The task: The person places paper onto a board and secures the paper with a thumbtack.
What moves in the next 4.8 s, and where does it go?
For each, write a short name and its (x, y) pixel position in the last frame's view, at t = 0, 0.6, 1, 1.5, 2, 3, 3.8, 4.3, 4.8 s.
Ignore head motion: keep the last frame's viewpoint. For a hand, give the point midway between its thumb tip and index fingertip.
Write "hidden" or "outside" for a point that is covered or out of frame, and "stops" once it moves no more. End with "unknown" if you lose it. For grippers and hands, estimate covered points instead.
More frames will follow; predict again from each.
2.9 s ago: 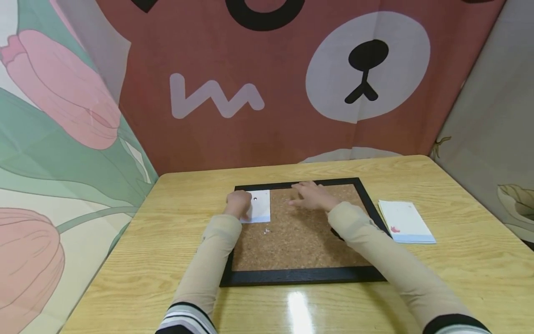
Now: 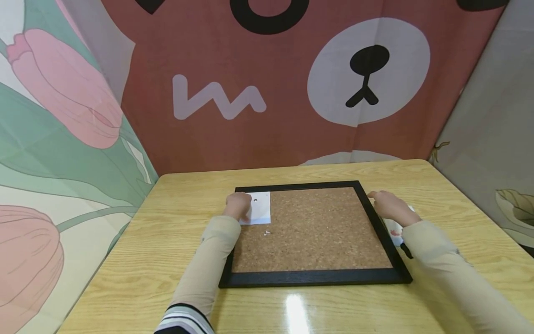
white note paper with blue border and red motif: (398, 229) (398, 229) (398, 229) (403, 227) (403, 228) (400, 226) (410, 216) (404, 212) (399, 208)

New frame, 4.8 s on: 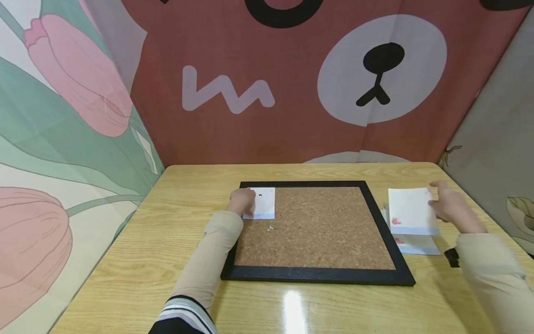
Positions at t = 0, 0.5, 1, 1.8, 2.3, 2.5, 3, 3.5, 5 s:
white note paper with blue border and red motif: (406, 210) (400, 205) (385, 205) (370, 207) (362, 208) (361, 208) (358, 209) (354, 210) (336, 215)

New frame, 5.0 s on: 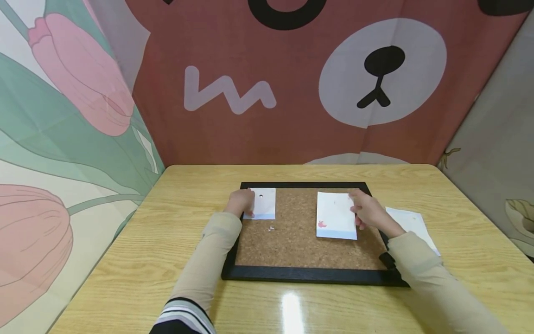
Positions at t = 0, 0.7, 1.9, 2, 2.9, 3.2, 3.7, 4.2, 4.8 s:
white note paper with blue border and red motif: (336, 215) (330, 218) (321, 219) (321, 219) (312, 223) (311, 223) (306, 226) (302, 228) (298, 229)
right hand: (353, 199) (346, 203) (337, 203) (337, 203) (328, 207) (325, 207) (320, 209) (315, 211) (312, 212)

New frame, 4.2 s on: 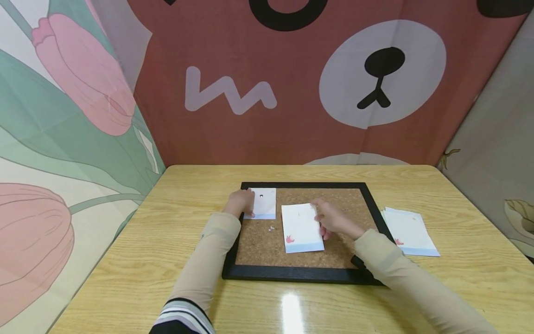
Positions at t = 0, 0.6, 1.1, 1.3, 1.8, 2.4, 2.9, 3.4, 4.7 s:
white note paper with blue border and red motif: (302, 228) (299, 229) (297, 230) (294, 232) (289, 233) (288, 234) (285, 233) (278, 230) (263, 236)
left hand: (256, 205) (256, 205) (256, 205) (256, 205) (255, 207) (256, 209) (261, 212) (257, 213) (251, 215)
right hand: (316, 211) (312, 212) (310, 213) (307, 214) (302, 216) (300, 215) (297, 214) (291, 213) (277, 222)

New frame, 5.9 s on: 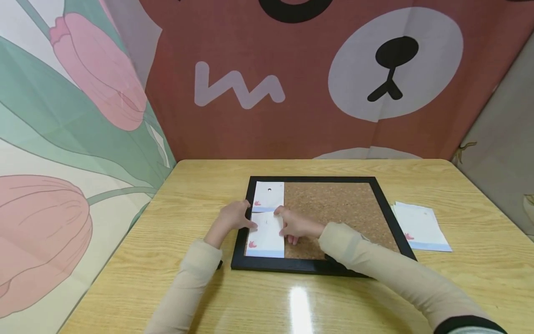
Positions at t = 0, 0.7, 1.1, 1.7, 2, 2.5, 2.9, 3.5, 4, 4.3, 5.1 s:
left hand: (255, 217) (252, 230) (251, 229) (250, 229) (251, 230) (238, 217) (230, 225) (229, 229) (227, 230) (229, 231) (231, 228)
right hand: (279, 224) (276, 233) (271, 242) stops

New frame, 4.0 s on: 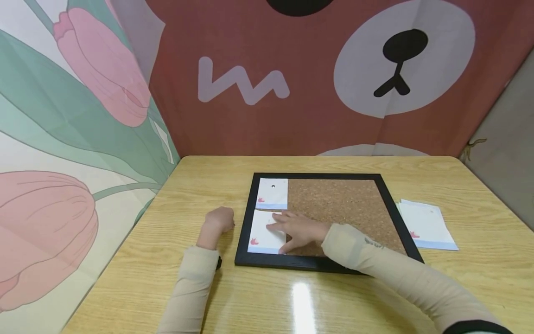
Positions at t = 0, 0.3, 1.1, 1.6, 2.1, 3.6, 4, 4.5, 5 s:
left hand: (230, 227) (232, 228) (234, 225) (233, 222) (244, 220) (271, 218) stops

